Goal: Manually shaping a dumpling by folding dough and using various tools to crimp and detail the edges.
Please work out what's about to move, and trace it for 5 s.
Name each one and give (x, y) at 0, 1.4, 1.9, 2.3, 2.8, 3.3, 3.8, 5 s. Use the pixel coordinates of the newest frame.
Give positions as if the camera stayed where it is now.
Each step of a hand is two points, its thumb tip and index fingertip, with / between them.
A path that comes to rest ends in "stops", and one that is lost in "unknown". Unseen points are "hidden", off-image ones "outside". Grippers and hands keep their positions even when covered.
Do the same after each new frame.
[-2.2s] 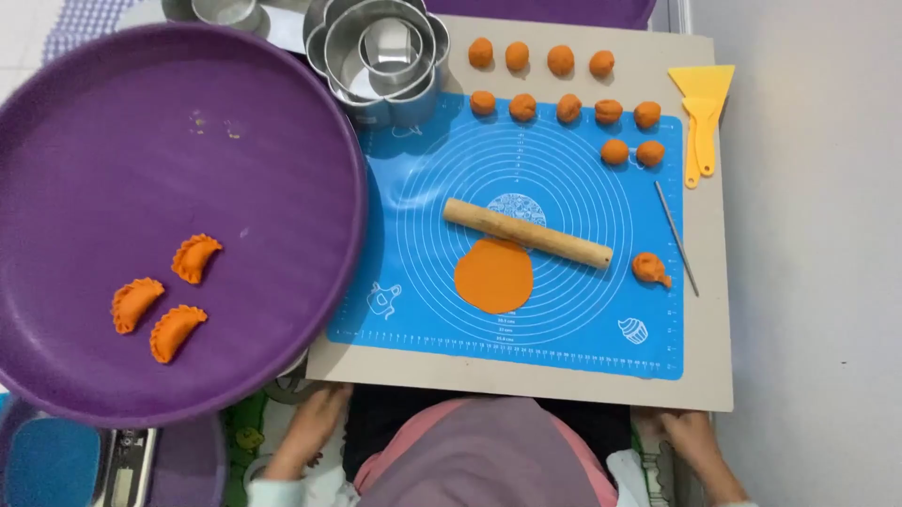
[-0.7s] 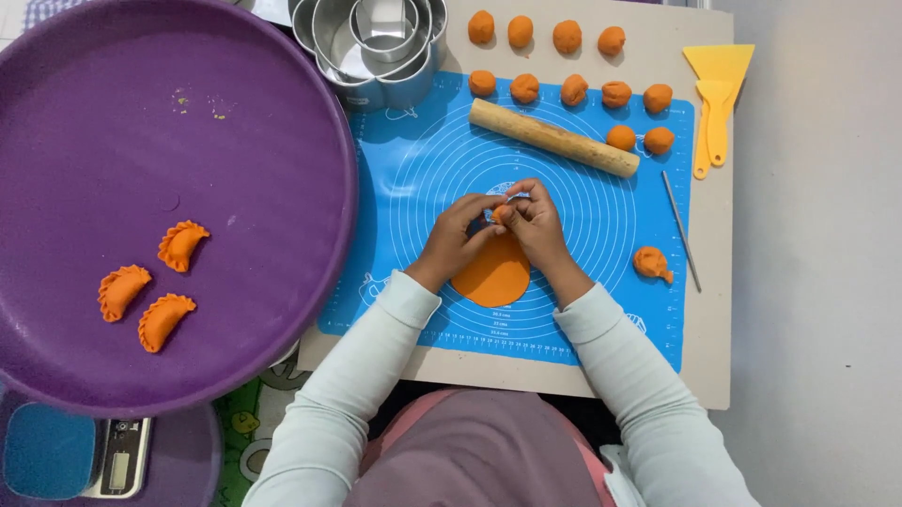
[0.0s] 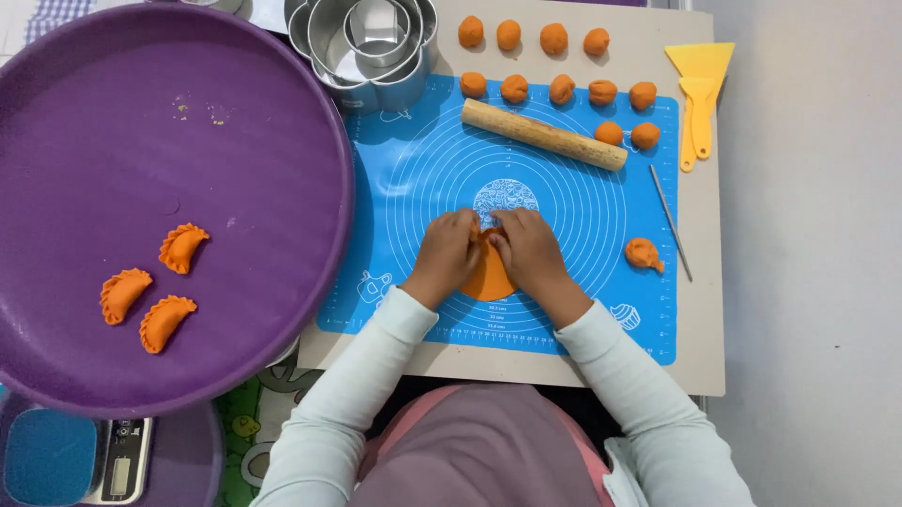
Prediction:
wooden rolling pin: (544, 135) (533, 134) (511, 158) (476, 163) stops
small orange dough filling piece: (486, 234) (478, 224) (471, 217) (478, 224) (486, 232) (489, 228) (481, 223) (488, 229)
left hand: (478, 243)/(475, 233) (485, 221)/(494, 232) (483, 224)/(488, 207) (481, 222)/(493, 227) (497, 236)/(504, 236) (488, 228)/(497, 222) (491, 227)/(490, 219) (496, 234)/(497, 223)
right hand: (493, 235)/(495, 221) (537, 180)/(559, 139) (533, 170)/(543, 146) (488, 212)/(487, 180) (482, 238)/(483, 224) (485, 236)/(486, 214) (487, 222)/(483, 211) (488, 225)/(486, 218)

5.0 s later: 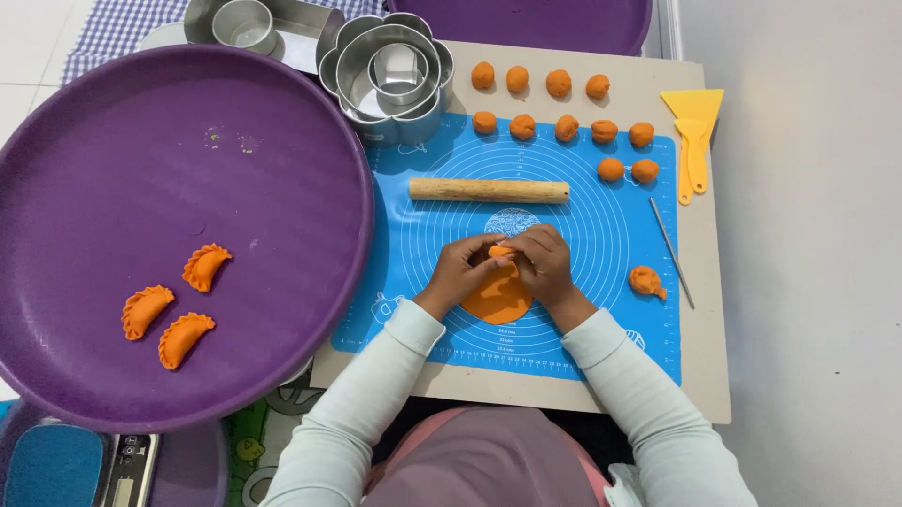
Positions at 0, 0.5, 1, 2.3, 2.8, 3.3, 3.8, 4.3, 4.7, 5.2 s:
left hand: (508, 255)/(508, 245) (494, 241)/(496, 241) (494, 249)/(502, 234) (494, 248)/(497, 237) (491, 242)/(493, 239) (504, 259)/(502, 238) (505, 256)/(500, 240) (498, 248)/(496, 246) (500, 252)/(496, 243) (498, 247)/(496, 227)

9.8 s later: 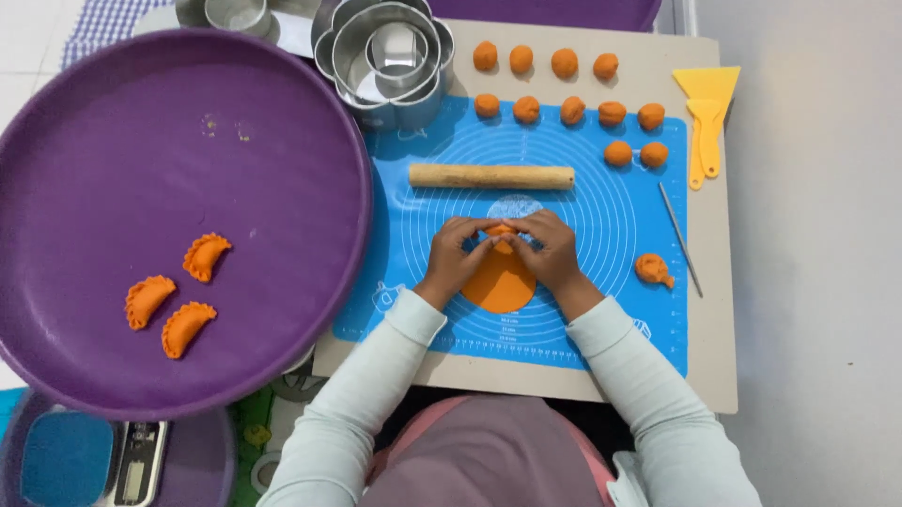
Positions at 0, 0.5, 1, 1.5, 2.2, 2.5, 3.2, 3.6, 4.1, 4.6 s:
flat orange dough wrapper: (499, 279) (499, 279) (499, 279) (500, 280) (511, 282) (516, 281) (518, 278) (516, 276) (517, 274) (520, 271)
small orange dough filling piece: (499, 230) (505, 271) (502, 271) hidden hidden hidden hidden hidden hidden hidden
left hand: (497, 236)/(500, 219) (455, 271)/(453, 256) (467, 278)/(461, 267) (466, 274)/(458, 280) (517, 272)/(513, 274) (522, 275)/(518, 275) (517, 274)/(523, 263) (500, 288)/(506, 270) (513, 297)/(520, 272) (521, 299)/(528, 274)
right hand: (501, 231)/(502, 217) (510, 273)/(514, 267) (501, 282)/(500, 273) (503, 282)/(501, 263) (514, 281)/(506, 248) (522, 275)/(509, 246) (521, 268)/(521, 238) (526, 271)/(532, 233) (533, 271)/(534, 236) (535, 268)/(533, 238)

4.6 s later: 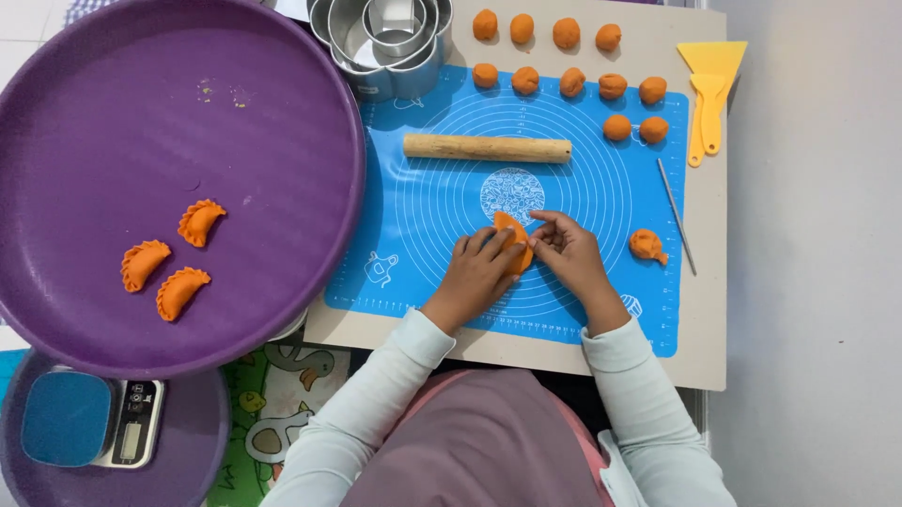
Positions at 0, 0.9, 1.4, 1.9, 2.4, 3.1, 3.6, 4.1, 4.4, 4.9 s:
small yellow plastic scraper: (709, 111) (709, 111) (709, 111) (709, 111) (709, 111) (709, 111) (712, 112) (713, 108) (712, 111) (776, 135)
left hand: (515, 274)/(523, 248) (510, 266)/(516, 244) (509, 266)/(515, 242) (510, 266)/(512, 241) (511, 266)/(510, 234) (518, 277)/(512, 231) (519, 275)/(511, 225) (519, 273)/(512, 226) (518, 275)/(509, 221) (516, 273)/(506, 219)
right hand: (530, 242)/(529, 212) (534, 238)/(531, 214) (527, 246)/(529, 214) (526, 241)/(521, 219) (533, 239)/(525, 223) (546, 243)/(539, 230) (692, 147)/(720, 129) (697, 135)/(721, 129) (699, 134)/(725, 124) (807, 108)/(805, 122)

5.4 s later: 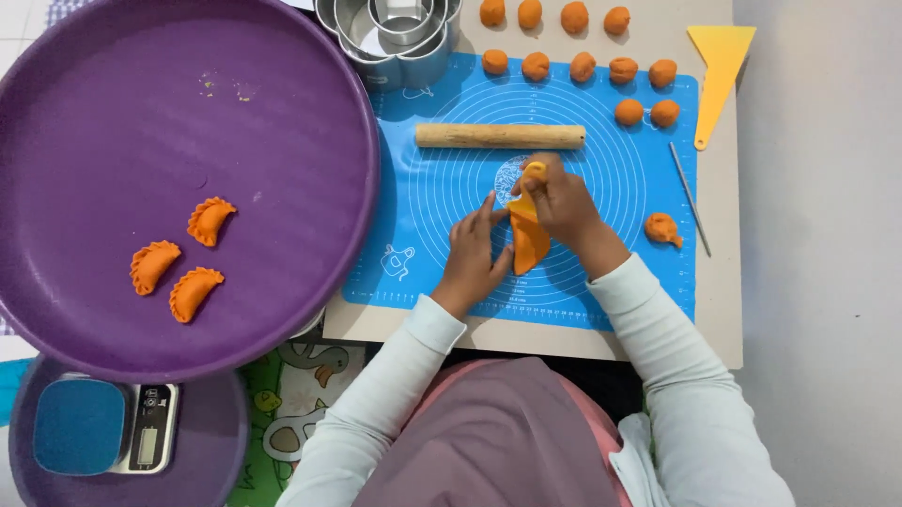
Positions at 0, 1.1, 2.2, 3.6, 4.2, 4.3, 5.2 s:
small yellow plastic scraper: (528, 193) (527, 198) (576, 219) (564, 235) (578, 257) (586, 255) (540, 255)
left hand: (507, 246)/(490, 191) (512, 248)/(503, 196) (512, 250)/(507, 199) (517, 256)/(512, 203) (522, 260)/(513, 206) (520, 261)/(511, 207) (507, 255)/(508, 203)
right hand: (519, 175)/(518, 162) (522, 195)/(526, 193) (574, 207)/(575, 195) (559, 237)/(561, 226) (569, 254)/(578, 243) (573, 248)/(582, 238) (525, 260)/(530, 258)

